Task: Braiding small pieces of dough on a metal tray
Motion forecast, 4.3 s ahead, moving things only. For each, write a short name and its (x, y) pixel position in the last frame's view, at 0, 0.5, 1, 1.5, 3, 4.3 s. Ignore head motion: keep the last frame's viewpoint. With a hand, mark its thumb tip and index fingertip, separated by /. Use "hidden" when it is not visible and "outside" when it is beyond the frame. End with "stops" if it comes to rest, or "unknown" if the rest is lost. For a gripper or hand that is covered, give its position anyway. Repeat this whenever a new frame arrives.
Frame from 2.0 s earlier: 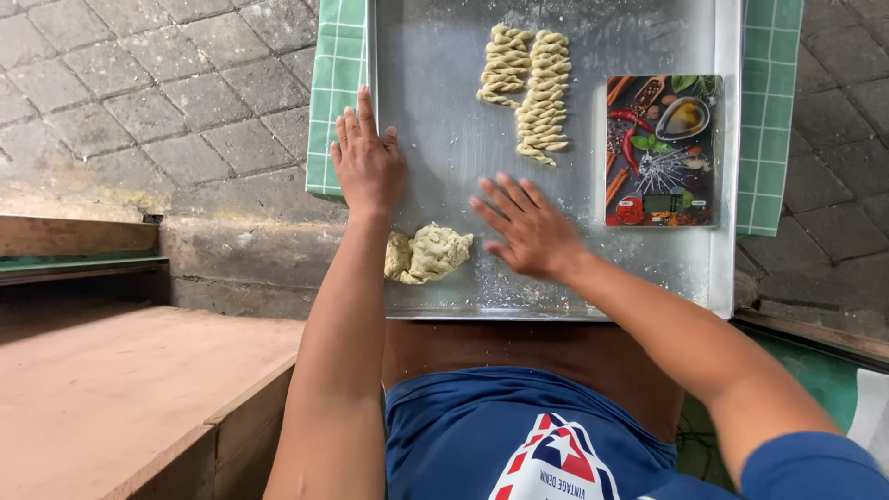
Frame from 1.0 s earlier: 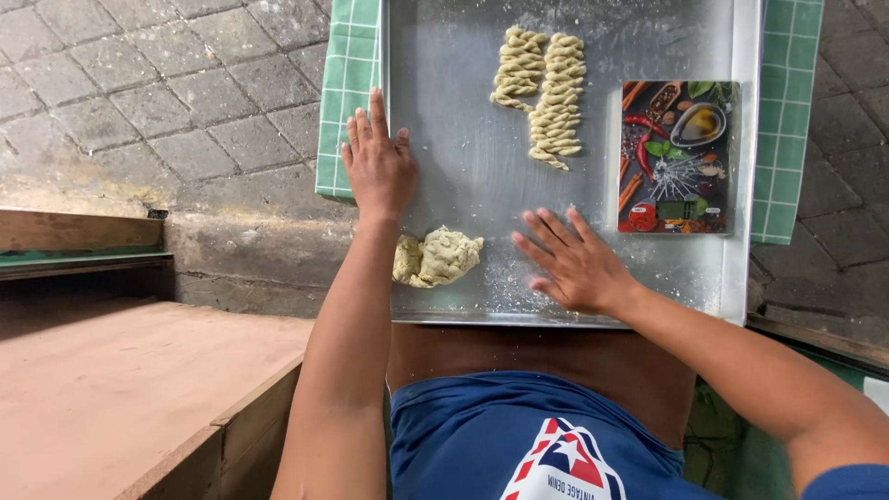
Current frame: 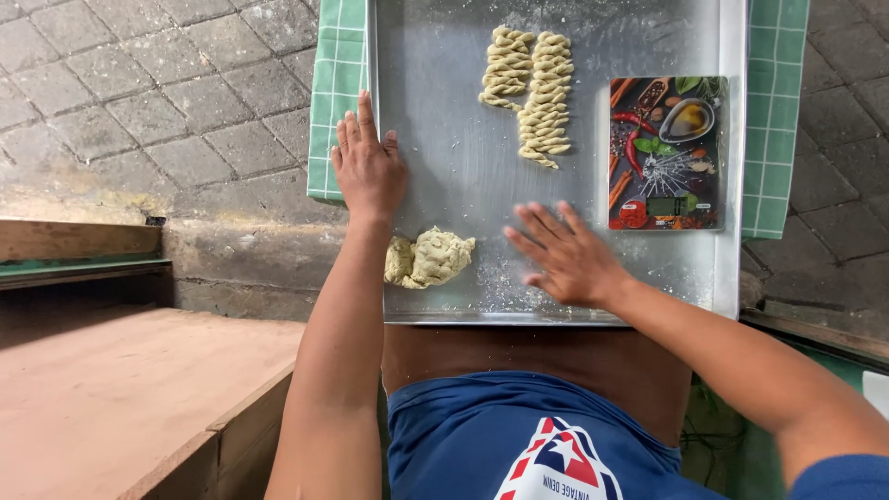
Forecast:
right hand: (521, 281)/(510, 228) (517, 275)/(500, 222) (502, 271)/(488, 213) (490, 276)/(475, 211) (477, 247)/(467, 195) (476, 242)/(467, 178)

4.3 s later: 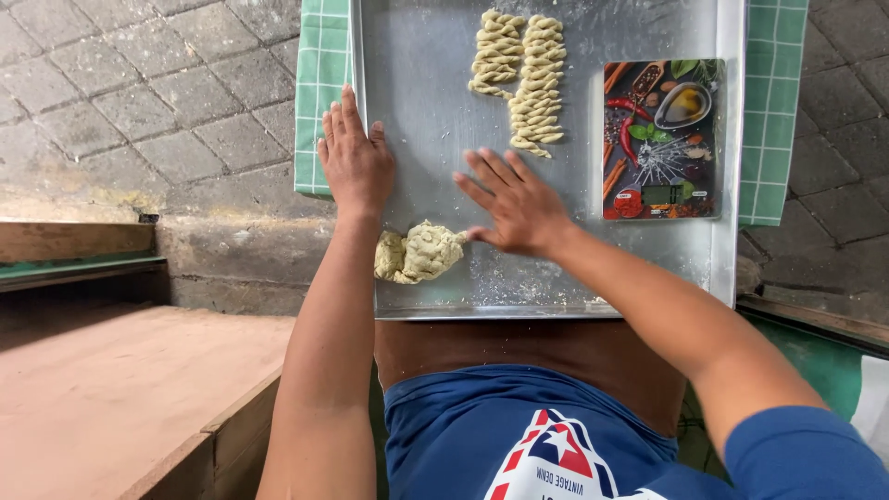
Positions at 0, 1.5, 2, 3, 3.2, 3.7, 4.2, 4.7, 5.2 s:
small thin dough strand: hidden (518, 216) (534, 231) (604, 298) (649, 296) (602, 297) (657, 301) (609, 318) (627, 318)
left hand: (376, 122)/(345, 89) (378, 118)/(339, 89) (473, 189)/(475, 144) (559, 257)/(555, 132) (673, 376)/(629, 226) (566, 284)/(558, 129) (626, 336)/(597, 181) (603, 332)/(598, 176) (668, 372)/(630, 222)
right hand: (467, 238)/(457, 172) (530, 186)/(521, 167) (528, 231)/(520, 226) (645, 388)/(590, 246) (743, 255)/(634, 139) (674, 364)/(597, 209) (723, 291)/(628, 162) (698, 314)/(602, 181) (615, 291)/(579, 311)

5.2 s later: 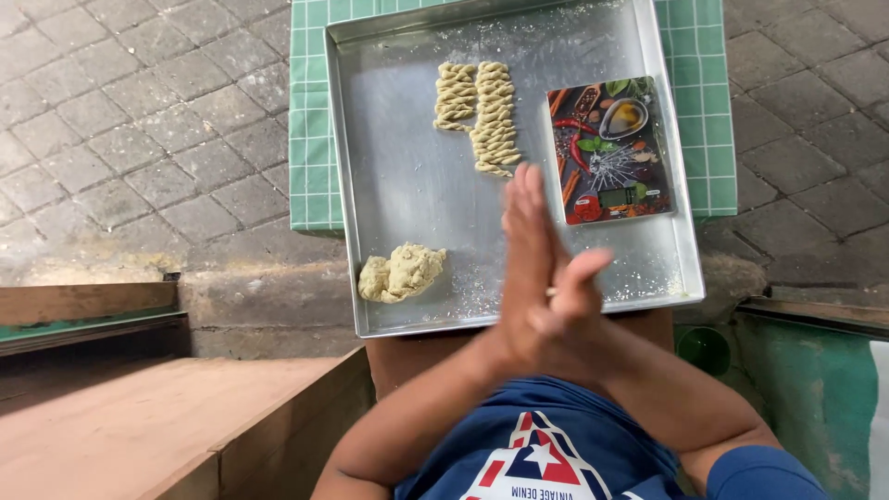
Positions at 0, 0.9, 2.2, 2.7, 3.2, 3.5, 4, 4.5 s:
small thin dough strand: (550, 292) (521, 292) (551, 297) (520, 315) (516, 282) (515, 270) (513, 255) (509, 251)
left hand: (552, 315)/(520, 204) (558, 348)/(530, 219) (534, 339)/(513, 209) (494, 310)/(472, 188) (531, 346)/(503, 210) (459, 266)/(495, 186) (414, 213)/(469, 185) (498, 254)/(499, 247)
right hand: (555, 278)/(531, 303) (571, 296)/(516, 206) (572, 330)/(510, 219) (600, 287)/(526, 188) (620, 278)/(530, 169) (502, 254)/(515, 172) (523, 250)/(520, 216) (522, 261)/(522, 251)

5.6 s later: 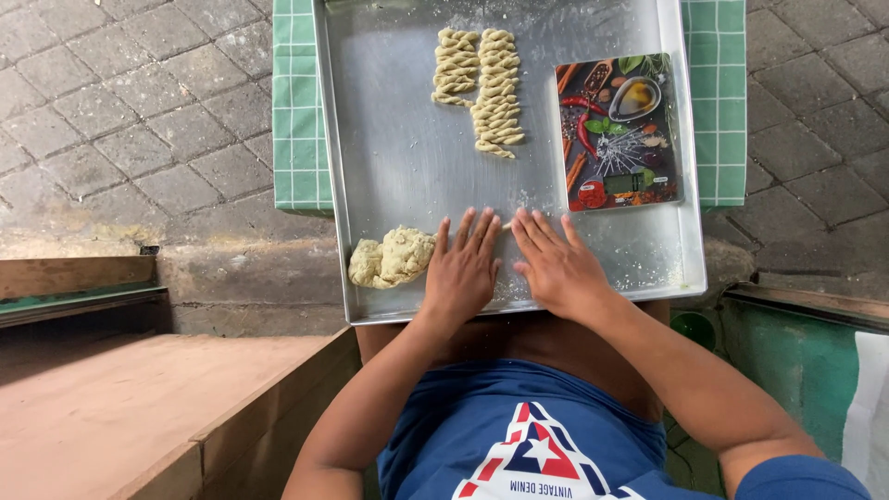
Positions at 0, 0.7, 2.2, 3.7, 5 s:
small thin dough strand: (506, 226) hidden hidden (500, 195) (508, 206)
left hand: (499, 253)/(495, 214) (502, 243)/(494, 200) (502, 233)/(495, 190) (507, 245)/(503, 199) (497, 246)/(501, 203)
right hand: (513, 256)/(514, 216) (516, 242)/(506, 198) (511, 230)/(505, 187) (513, 235)/(510, 198) (508, 246)/(517, 205)

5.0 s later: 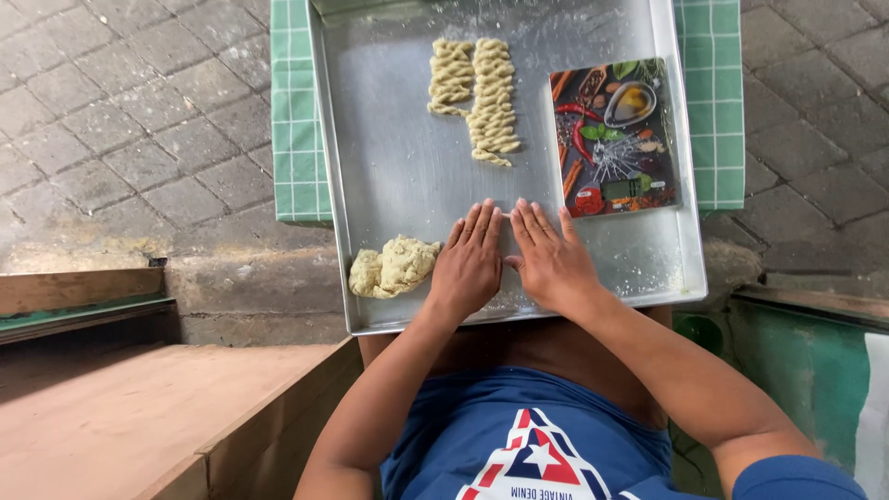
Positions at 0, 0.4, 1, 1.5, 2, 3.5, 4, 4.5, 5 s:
left hand: (495, 254)/(498, 211) (495, 261)/(500, 214) (493, 260)/(495, 218) (494, 268)/(495, 221) (489, 237)/(486, 191) (509, 254)/(494, 211) (501, 244)/(493, 203) (510, 270)/(495, 227) (505, 256)/(488, 215)
right hand: (506, 254)/(514, 212) (502, 254)/(504, 215) (505, 260)/(506, 216) (507, 256)/(501, 216) (499, 228)/(495, 189) (515, 252)/(511, 209) (509, 242)/(510, 198) (511, 266)/(509, 225) (505, 248)/(502, 207)

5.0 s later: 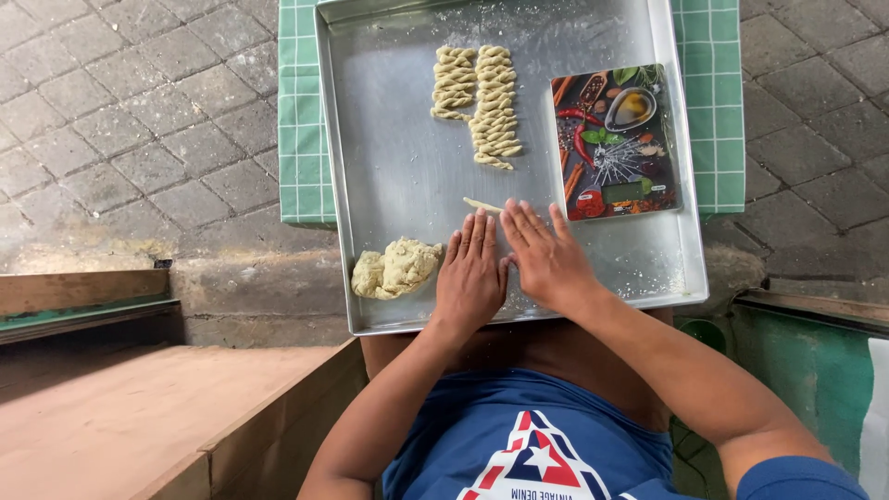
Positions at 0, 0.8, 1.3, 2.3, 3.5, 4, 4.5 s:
left hand: (507, 260)/(490, 219) (497, 259)/(485, 220) (505, 258)/(489, 216) (499, 248)/(489, 204) (496, 255)/(494, 211) (498, 244)/(499, 199) (495, 258)/(497, 212)

